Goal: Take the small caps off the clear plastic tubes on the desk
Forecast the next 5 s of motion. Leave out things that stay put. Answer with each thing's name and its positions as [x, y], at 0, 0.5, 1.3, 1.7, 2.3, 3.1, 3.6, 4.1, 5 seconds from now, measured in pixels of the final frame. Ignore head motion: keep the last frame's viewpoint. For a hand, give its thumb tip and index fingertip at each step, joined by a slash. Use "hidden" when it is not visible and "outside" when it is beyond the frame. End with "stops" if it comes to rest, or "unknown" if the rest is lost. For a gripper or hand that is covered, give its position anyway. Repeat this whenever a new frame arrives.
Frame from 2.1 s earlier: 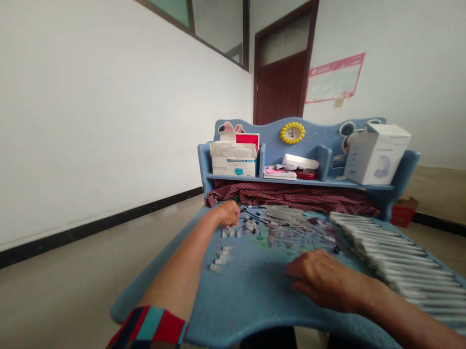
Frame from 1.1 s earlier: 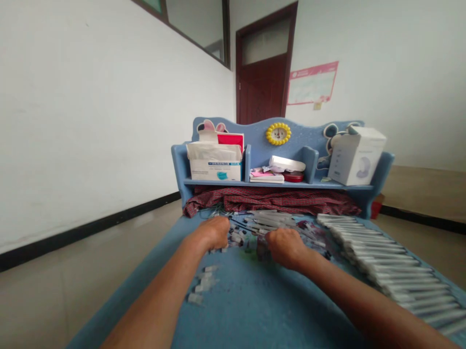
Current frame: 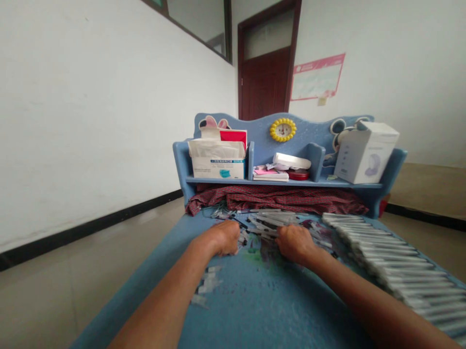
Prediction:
left hand: [232, 253]/[232, 254] [235, 248]/[234, 249] [241, 245]/[241, 248] [242, 245]/[241, 248] [253, 245]/[252, 247] [264, 248]/[269, 250] [263, 249]/[267, 251] [260, 252]/[263, 256] [259, 245]/[262, 249]
right hand: [278, 239]/[283, 239] [283, 252]/[276, 253] [276, 250]/[277, 252] [274, 254]/[280, 252] [312, 270]/[316, 275] [311, 235]/[314, 239] [302, 236]/[304, 235] [297, 232]/[299, 232] [291, 227]/[291, 227]

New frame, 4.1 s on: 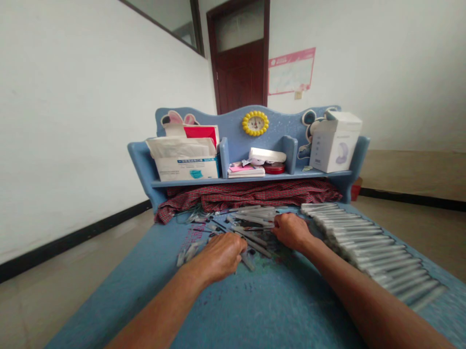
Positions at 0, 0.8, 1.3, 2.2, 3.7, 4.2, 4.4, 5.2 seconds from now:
thin dark pen refill: hidden hidden hidden hidden hidden hidden [219, 229] [242, 227]
right hand: [276, 230]/[278, 229] [269, 225]/[270, 225] [252, 239]/[252, 240] [270, 227]/[273, 233] [269, 228]/[269, 233] [266, 234]/[266, 237] [266, 235]/[266, 238] [253, 229]/[252, 230]

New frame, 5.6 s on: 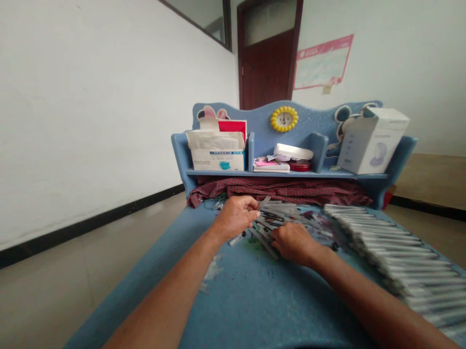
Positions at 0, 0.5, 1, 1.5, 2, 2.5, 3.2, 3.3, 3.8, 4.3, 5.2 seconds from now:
clear plastic pen tube: [272, 236] [276, 216] [273, 218] [270, 227] [265, 239] [260, 245] [256, 248] [257, 247] [252, 248] [259, 234] [267, 222]
left hand: [261, 215]/[259, 215] [261, 223]/[262, 223] [259, 226]/[262, 227] [257, 235]/[260, 238] [251, 248]/[254, 249] [245, 251]/[251, 252] [242, 253]/[248, 254] [241, 254]/[247, 254] [239, 251]/[244, 252] [244, 237]/[249, 239] [254, 218]/[256, 221]
right hand: [275, 242]/[278, 243] [280, 216]/[282, 216] [278, 218]/[281, 218] [276, 228]/[278, 229] [271, 243]/[273, 242] [267, 248]/[272, 252] [262, 253]/[268, 258] [262, 254]/[267, 257] [260, 251]/[268, 259] [263, 235]/[269, 249] [274, 221]/[275, 235]

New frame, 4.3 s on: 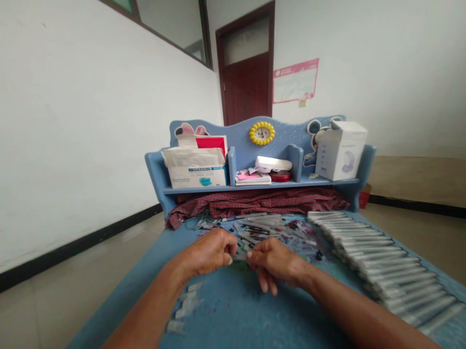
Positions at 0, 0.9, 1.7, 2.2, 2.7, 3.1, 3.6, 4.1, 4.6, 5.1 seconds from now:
clear plastic pen tube: [242, 256] [251, 242] [251, 243] [249, 247] [243, 266] [257, 252] [254, 254] [252, 243] [244, 239] [247, 234]
small clear pen cap: hidden hidden hidden hidden hidden [220, 267] [225, 265] [224, 242] [218, 233] [228, 229]
left hand: [227, 262]/[232, 263] [237, 239]/[239, 242] [239, 243]/[240, 243] [240, 251]/[244, 245] [210, 271]/[212, 273] [216, 275]/[215, 275] [220, 272]/[222, 268] [225, 243]/[224, 243] [219, 230]/[215, 234] [228, 226]/[225, 232]
right hand: [247, 257]/[254, 272] [258, 239]/[259, 256] [255, 238]/[262, 253] [254, 248]/[262, 257] [261, 259]/[272, 265] [273, 247]/[282, 253] [271, 250]/[277, 254] [270, 248]/[277, 253] [261, 244]/[267, 253] [260, 238]/[260, 242]

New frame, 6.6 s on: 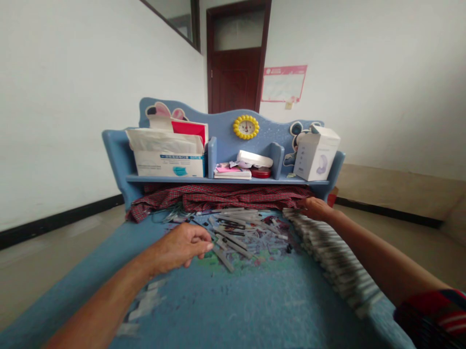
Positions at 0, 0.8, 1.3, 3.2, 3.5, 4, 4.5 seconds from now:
thin dark pen refill: hidden hidden hidden [233, 252] [238, 241] [263, 215] [281, 218]
left hand: [216, 246]/[212, 251] [204, 246]/[203, 250] [192, 242]/[188, 248] [219, 251]/[221, 256] [222, 245]/[225, 247] [255, 224]/[257, 221] [231, 238]/[236, 241]
right hand: [303, 211]/[299, 210] [292, 214]/[291, 213] [253, 232]/[251, 231] [253, 265]/[250, 264] [256, 250]/[252, 244] [284, 210]/[279, 212] [293, 207]/[293, 208]

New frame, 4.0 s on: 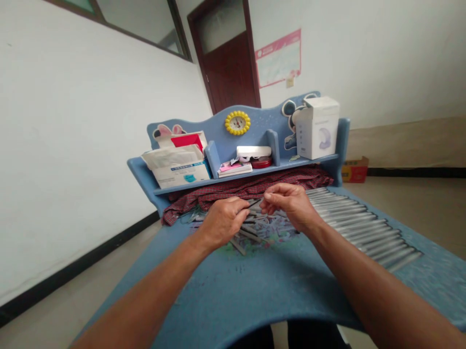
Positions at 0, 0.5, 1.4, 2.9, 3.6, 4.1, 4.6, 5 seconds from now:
thin dark pen refill: [253, 204] [279, 202] [263, 201] [239, 227] hidden hidden hidden hidden
clear plastic pen tube: hidden hidden [231, 225] [221, 239] [213, 235] [212, 239] [217, 243] [219, 248]
left hand: [248, 212]/[252, 209] [239, 227]/[244, 229] [236, 225]/[234, 225] [227, 232]/[228, 229] [219, 228]/[218, 225] [223, 231]/[220, 230] [226, 235]/[226, 235] [227, 241]/[228, 240]
right hand: [267, 196]/[268, 198] [289, 190]/[290, 191] [278, 189]/[280, 190] [247, 223]/[246, 224] [277, 219]/[277, 222] [296, 220]/[294, 224] unknown

